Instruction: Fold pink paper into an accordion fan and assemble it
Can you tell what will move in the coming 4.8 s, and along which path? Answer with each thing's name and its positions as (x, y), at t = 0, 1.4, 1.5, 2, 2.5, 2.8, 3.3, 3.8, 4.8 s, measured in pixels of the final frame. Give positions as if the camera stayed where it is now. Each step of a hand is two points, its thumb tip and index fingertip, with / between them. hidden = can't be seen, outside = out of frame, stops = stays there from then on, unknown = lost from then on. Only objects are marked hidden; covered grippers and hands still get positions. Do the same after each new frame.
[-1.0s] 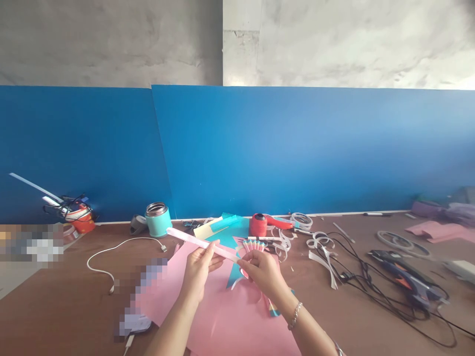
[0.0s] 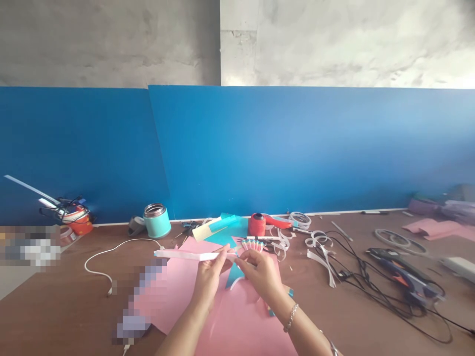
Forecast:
pleated pink paper fan: (196, 255) (217, 308) (214, 303) (197, 250) (221, 251) (223, 262) (223, 287) (216, 282) (215, 306)
thin white tape roll: (246, 277) (246, 284) (248, 270) (267, 263) (285, 257) stops
left hand: (228, 249)/(230, 245) (237, 270)/(235, 265) (233, 264)/(230, 258) (228, 254)/(224, 248) (249, 280)/(234, 243) (212, 242)/(218, 238) (200, 238)/(207, 245) (182, 242)/(185, 250) (219, 251)/(224, 252)
right hand: (237, 259)/(241, 266) (240, 253)/(241, 267) (246, 246)/(244, 258) (270, 245)/(271, 228) (232, 265)/(235, 275) (233, 277)/(241, 287) (235, 311)/(246, 310) (234, 306)/(240, 309) (240, 254)/(232, 259)

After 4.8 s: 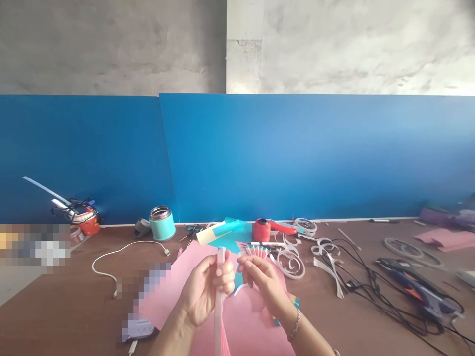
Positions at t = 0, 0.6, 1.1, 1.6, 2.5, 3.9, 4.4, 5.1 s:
pleated pink paper fan: (220, 311) (219, 312) (228, 256) (226, 254) (226, 248) (224, 253) stops
left hand: (224, 256)/(229, 257) (243, 279)/(242, 284) (226, 261)/(231, 258) (235, 271)/(237, 276) (237, 269)/(238, 276) (237, 268)/(234, 277) (237, 268)/(236, 278) (234, 277)/(234, 282)
right hand: (245, 259)/(237, 264) (246, 262)/(251, 268) (244, 265)/(247, 273) (238, 268)/(237, 270) (241, 273)/(238, 277) (238, 271)/(236, 275) (238, 271)/(237, 274) (239, 278)/(234, 278)

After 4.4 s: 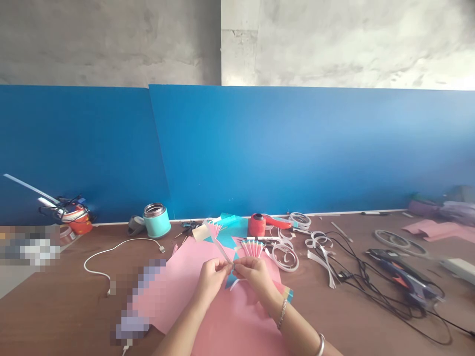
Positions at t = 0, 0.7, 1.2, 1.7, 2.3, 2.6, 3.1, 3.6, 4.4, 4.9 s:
pleated pink paper fan: (220, 245) (218, 246) (224, 247) (223, 247) (223, 247) (242, 250) (260, 237) (222, 271) (217, 270) (218, 266)
pleated pink paper fan: (255, 257) (255, 257) (255, 257) (255, 257) (255, 257) (255, 257) (255, 257) (255, 257) (257, 268) (246, 251)
white tape backing strip: hidden hidden hidden hidden hidden (225, 262) (162, 244) hidden hidden hidden
left hand: (232, 263)/(231, 272) (229, 272)/(230, 276) (227, 271)/(229, 274) (228, 271)/(228, 274) (229, 270)/(225, 275) (220, 266)/(217, 270) (146, 252)/(145, 250) (249, 249)/(248, 244) (216, 239)/(222, 244) (216, 233)/(217, 242)
right hand: (233, 266)/(232, 269) (235, 272)/(230, 273) (234, 270)/(230, 270) (235, 270)/(230, 272) (234, 271)/(229, 273) (243, 257)/(243, 260) (288, 235)/(287, 232) (251, 226)/(248, 220) (254, 256)/(257, 256) (246, 228)/(243, 235)

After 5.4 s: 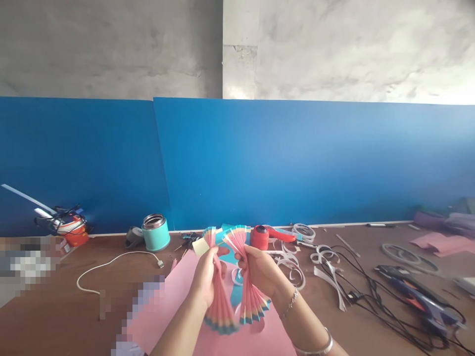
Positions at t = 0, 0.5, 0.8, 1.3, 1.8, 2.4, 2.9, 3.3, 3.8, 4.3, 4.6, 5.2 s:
pleated pink paper fan: (218, 281) (217, 279) (219, 278) (215, 275) (214, 277) (216, 280) (217, 278) (220, 280) (220, 283) (223, 287) (221, 286) (226, 290)
pleated pink paper fan: (247, 276) (248, 284) (248, 291) (251, 298) (250, 300) (251, 303) (246, 301) (248, 304) (249, 309) (254, 314) (257, 308) (248, 306)
left hand: (220, 247)/(225, 250) (223, 242)/(216, 258) (230, 247)/(225, 241) (227, 243)/(221, 250) (226, 247)/(223, 242) (229, 244)/(227, 247) (229, 244)/(226, 250) (232, 245)/(230, 251) (235, 250)/(232, 256) (241, 256)/(241, 256) (226, 240)/(234, 246) (236, 248)/(245, 277)
right hand: (241, 246)/(241, 252) (239, 252)/(244, 253) (239, 253)/(244, 255) (233, 270)/(235, 265) (228, 274)/(232, 265) (233, 250)/(237, 261) (229, 252)/(231, 260) (233, 249)/(234, 259) (238, 254)/(237, 263) (242, 267)/(245, 269) (250, 256)/(254, 260) (247, 246)/(247, 251)

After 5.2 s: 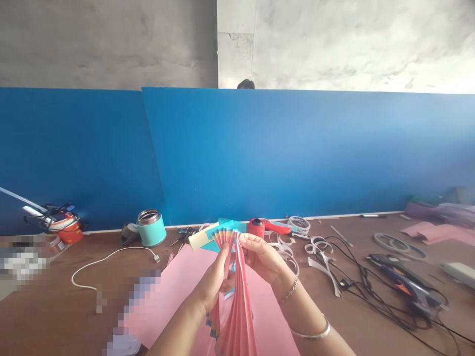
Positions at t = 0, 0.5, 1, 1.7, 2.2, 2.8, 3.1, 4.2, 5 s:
pleated pink paper fan: (220, 282) (220, 282) (221, 281) (215, 272) (218, 271) (213, 274) (213, 276) (213, 275) (217, 279)
pleated pink paper fan: (240, 297) (241, 296) (240, 296) (239, 294) (235, 299) (253, 296) (254, 298) (245, 302) (248, 299)
left hand: (230, 241)/(239, 269) (231, 242)/(237, 270) (232, 243)/(244, 259) (227, 238)/(227, 251) (237, 247)/(237, 246) (226, 240)/(227, 246) (229, 242)/(227, 250) (227, 243)/(223, 256) (226, 238)/(233, 245)
right hand: (241, 238)/(241, 244) (241, 237)/(241, 243) (241, 238)/(242, 245) (239, 237)/(236, 225) (237, 245)/(234, 230) (238, 244)/(235, 239) (235, 248)/(232, 243) (232, 250)/(237, 258) (240, 243)/(241, 251)

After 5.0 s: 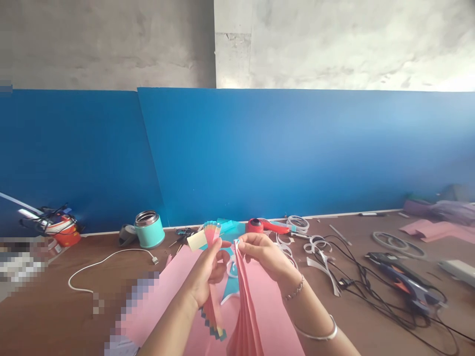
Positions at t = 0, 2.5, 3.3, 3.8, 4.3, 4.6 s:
pleated pink paper fan: (213, 281) (227, 282) stops
pleated pink paper fan: (246, 301) (247, 304) (238, 307) (235, 304) (243, 305) (243, 305)
left hand: (223, 239)/(231, 246) (211, 237)/(216, 236) (225, 244)/(220, 247) (225, 246)/(220, 253) (232, 252)/(229, 256) (232, 253)/(230, 255)
right hand: (237, 243)/(239, 251) (241, 257)/(244, 260) (233, 261)/(232, 265) (231, 253)/(234, 260) (234, 254)/(236, 260) (234, 254)/(239, 261)

